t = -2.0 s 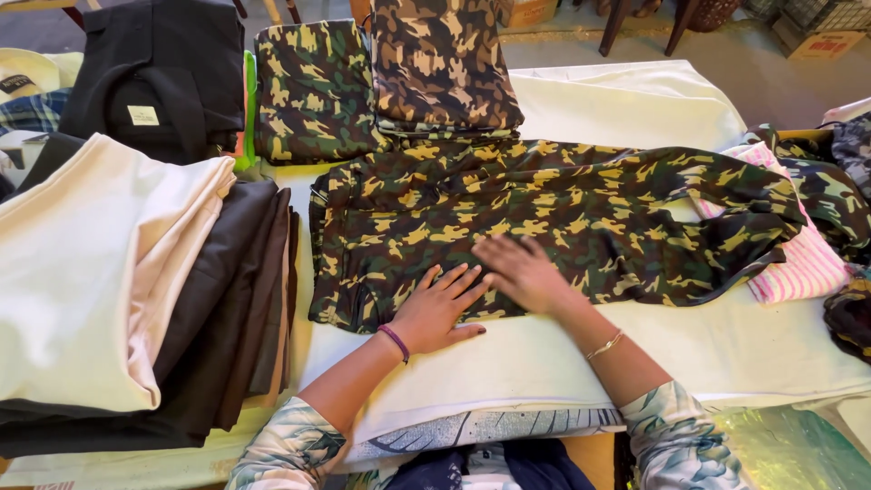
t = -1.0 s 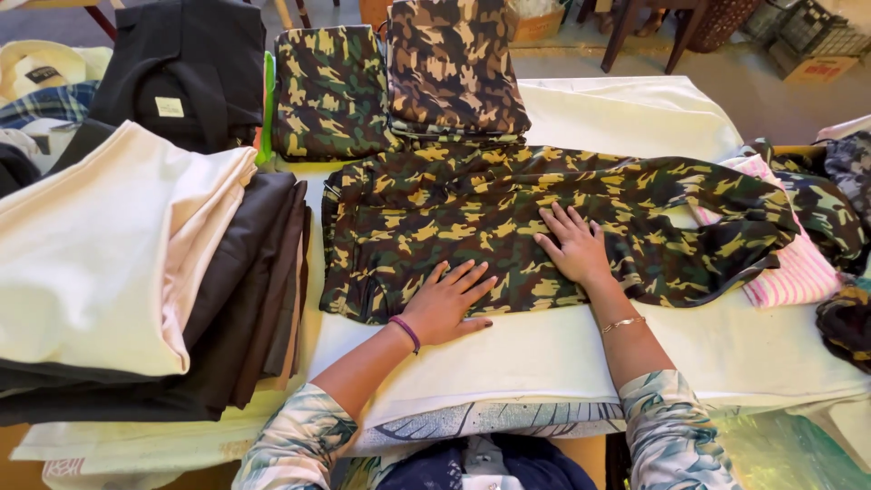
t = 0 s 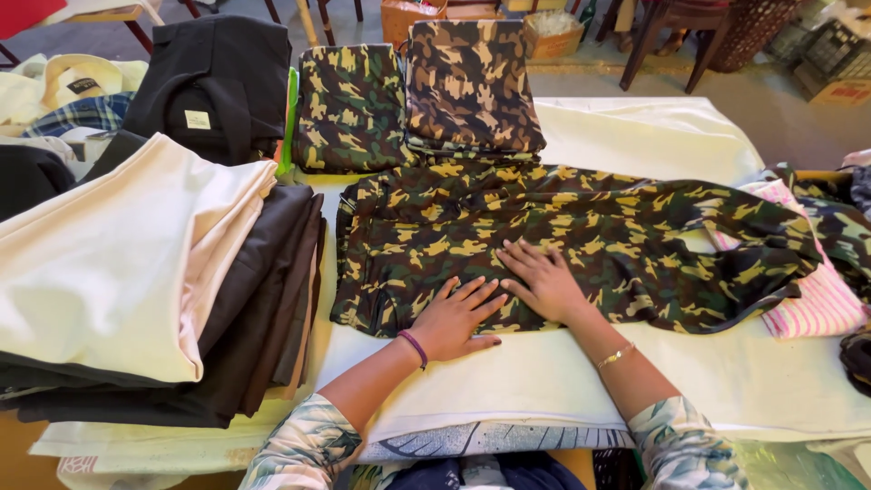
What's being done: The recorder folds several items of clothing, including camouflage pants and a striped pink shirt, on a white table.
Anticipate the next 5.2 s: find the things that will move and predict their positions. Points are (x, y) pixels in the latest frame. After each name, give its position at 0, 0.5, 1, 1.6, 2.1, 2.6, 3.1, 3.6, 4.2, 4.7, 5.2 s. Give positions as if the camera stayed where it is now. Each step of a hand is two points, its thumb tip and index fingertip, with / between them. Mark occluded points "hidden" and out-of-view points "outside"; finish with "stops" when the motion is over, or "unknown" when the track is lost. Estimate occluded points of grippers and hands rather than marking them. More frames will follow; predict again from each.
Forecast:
green camouflage pants: (558, 245) (558, 245) (558, 245) (558, 245) (558, 245) (558, 245) (558, 245) (558, 245) (558, 245) (558, 245) (538, 230)
left hand: (498, 342)/(502, 296) (499, 342)/(506, 296) (501, 342)/(505, 295) (500, 341)/(505, 294) (501, 338)/(506, 290) (501, 336)/(507, 289) (517, 291)/(517, 252) (492, 253)/(488, 218) (501, 256)/(486, 214) (495, 252)/(496, 234) (426, 215)/(425, 216)
right hand: (512, 274)/(511, 243) (544, 259)/(551, 228) (508, 290)/(504, 258) (519, 280)/(513, 246) (583, 239)/(600, 212) (576, 237)/(581, 213) (533, 265)/(533, 234) (512, 276)/(517, 240) (558, 250)/(573, 217) (557, 245)/(572, 217) (540, 252)/(543, 232)

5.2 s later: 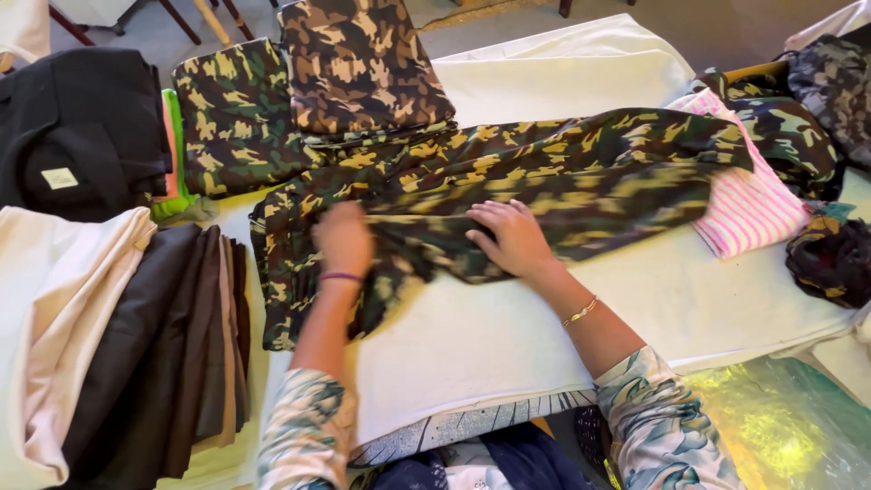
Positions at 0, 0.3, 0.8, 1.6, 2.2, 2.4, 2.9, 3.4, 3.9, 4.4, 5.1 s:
green camouflage pants: (483, 201) (470, 201) (468, 199) (466, 209) (453, 210) (450, 211) (445, 212) (449, 216) stops
left hand: (354, 217)/(355, 218) (318, 220)/(320, 213) (405, 266)/(413, 252) (395, 228)/(388, 211) (386, 233)/(380, 226) (439, 302)/(433, 284) (441, 262)/(421, 220) (434, 252)/(419, 219) (432, 254)/(418, 220) (432, 253)/(417, 219) (399, 164)/(392, 162)
right hand: (471, 234)/(472, 212) (440, 267)/(434, 242) (533, 202)/(546, 173) (609, 190)/(627, 168) (567, 216)/(586, 214) (579, 213)/(592, 203) (448, 266)/(448, 225) (481, 230)/(492, 192) (539, 198)/(560, 167) (500, 214)/(514, 180) (533, 200)/(560, 172)

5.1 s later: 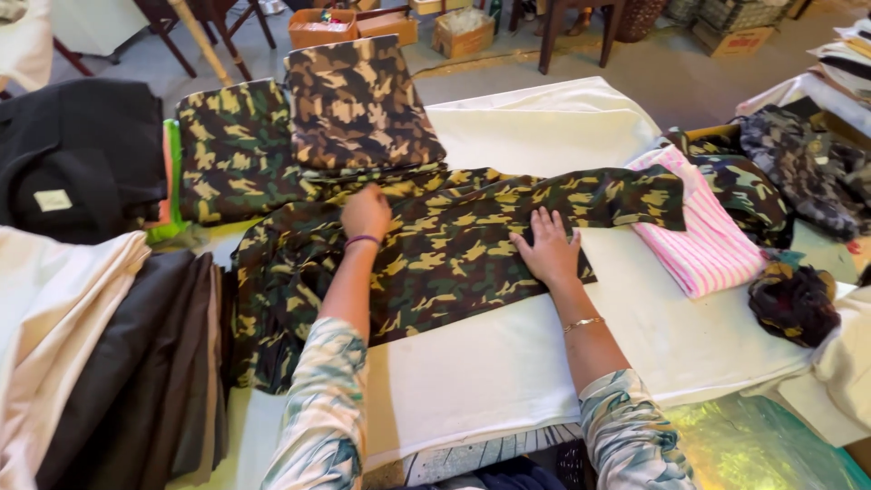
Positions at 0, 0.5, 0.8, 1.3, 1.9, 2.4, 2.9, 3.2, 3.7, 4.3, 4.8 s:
green camouflage pants: (433, 248) (391, 273) (397, 276) (394, 266) (381, 288) (389, 279) (396, 275) (389, 274) (392, 279) (380, 269) (432, 270)
left hand: (383, 195)/(377, 193) (196, 211)/(167, 199) (411, 200)/(412, 196) (389, 162)/(391, 158) (445, 261)/(444, 254) (370, 283)/(376, 285) (392, 313)/(399, 310) (390, 311)/(394, 312) (403, 319)/(403, 324) (431, 297)/(424, 290) (388, 273)/(383, 261)
right hand: (511, 234)/(537, 207) (516, 231)/(529, 211) (536, 224)/(543, 210) (533, 223)/(538, 212) (544, 239)/(530, 221) (577, 252)/(563, 243) (588, 265)/(582, 254) (579, 278)/(576, 268) (591, 274)/(584, 266) (460, 304)/(449, 277) (645, 213)/(640, 194)

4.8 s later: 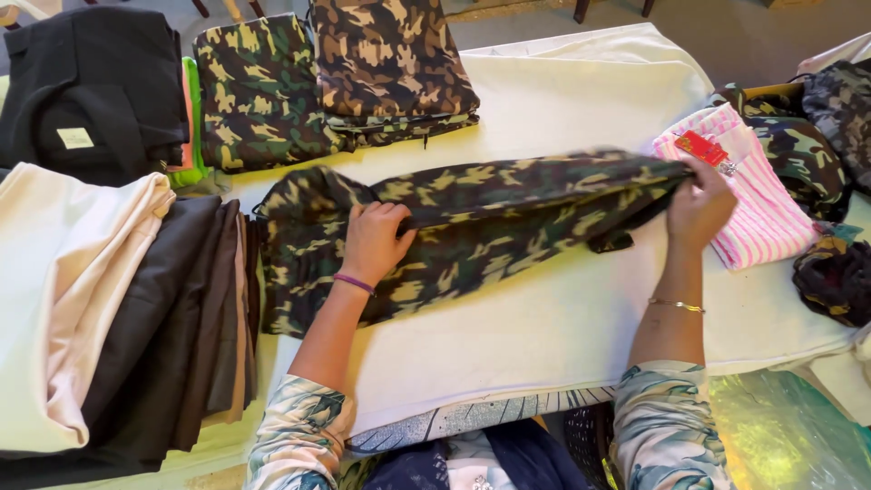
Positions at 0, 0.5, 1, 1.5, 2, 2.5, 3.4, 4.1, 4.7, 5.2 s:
green camouflage pants: (456, 229) (512, 235) (504, 234) (520, 228) (530, 232) (539, 247) (479, 205) (470, 221) (408, 227) (404, 225)
left hand: (411, 230)/(406, 217) (357, 188)/(348, 161) (314, 246)/(317, 203) (342, 326)/(343, 280) (332, 316)/(334, 304) (293, 275)/(295, 261) (290, 236)/(283, 236) (356, 218)/(340, 195) (272, 197)/(317, 185) (331, 228)/(312, 185)
right hand: (688, 178)/(685, 157) (736, 188)/(735, 171) (738, 188)/(738, 170) (754, 197)/(755, 177) (765, 201)/(770, 180) (787, 197)/(794, 183) (692, 181)/(687, 168) (642, 187)/(721, 145) (507, 260)/(464, 217) (509, 257)/(474, 228)

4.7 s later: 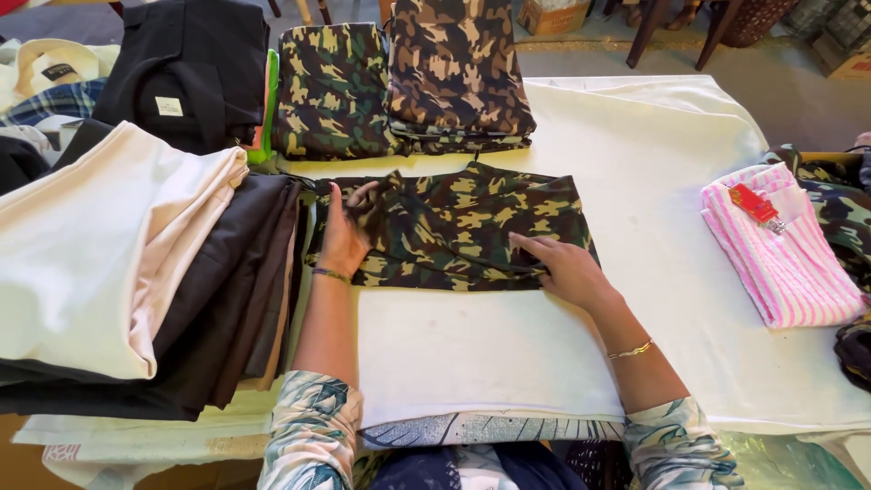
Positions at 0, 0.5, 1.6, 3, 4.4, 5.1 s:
green camouflage pants: (456, 231) (452, 229) (455, 226) (463, 227) (473, 220) (474, 225)
left hand: (336, 185)/(375, 180) (383, 222)/(373, 179) (385, 205)/(402, 188) (494, 190)/(508, 165) (467, 231)/(458, 190) (459, 218)/(452, 195)
right hand: (548, 277)/(511, 229) (550, 275)/(519, 242) (560, 275)/(545, 248) (475, 318)/(456, 286) (587, 214)/(600, 193) (579, 248)/(584, 236)

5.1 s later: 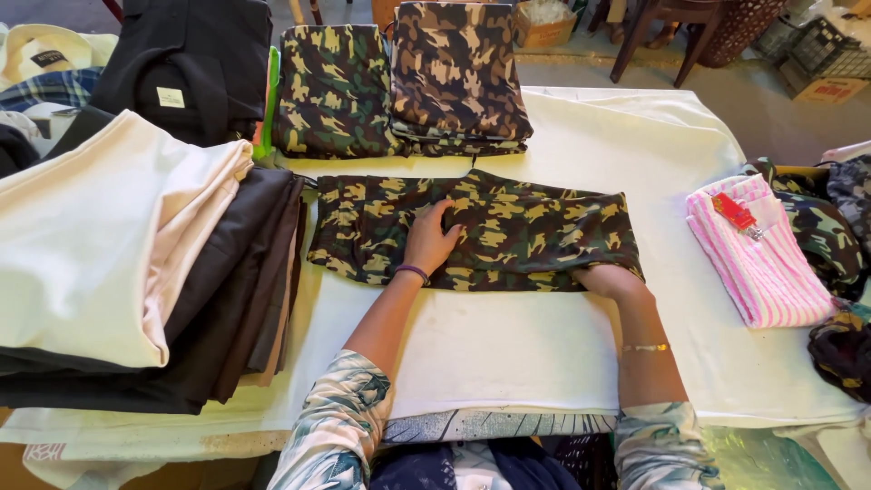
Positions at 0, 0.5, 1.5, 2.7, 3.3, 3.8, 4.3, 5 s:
left hand: (460, 228)/(453, 204) (461, 206)/(457, 187) (473, 205)/(474, 165) (516, 230)/(503, 186) (515, 238)/(494, 199) stops
right hand: (576, 259)/(579, 247) (612, 223)/(615, 208) (610, 195)/(622, 199) (544, 210)/(555, 192) (588, 208)/(617, 190) (568, 207)/(591, 185) (514, 223)/(525, 195) (614, 225)/(626, 223)

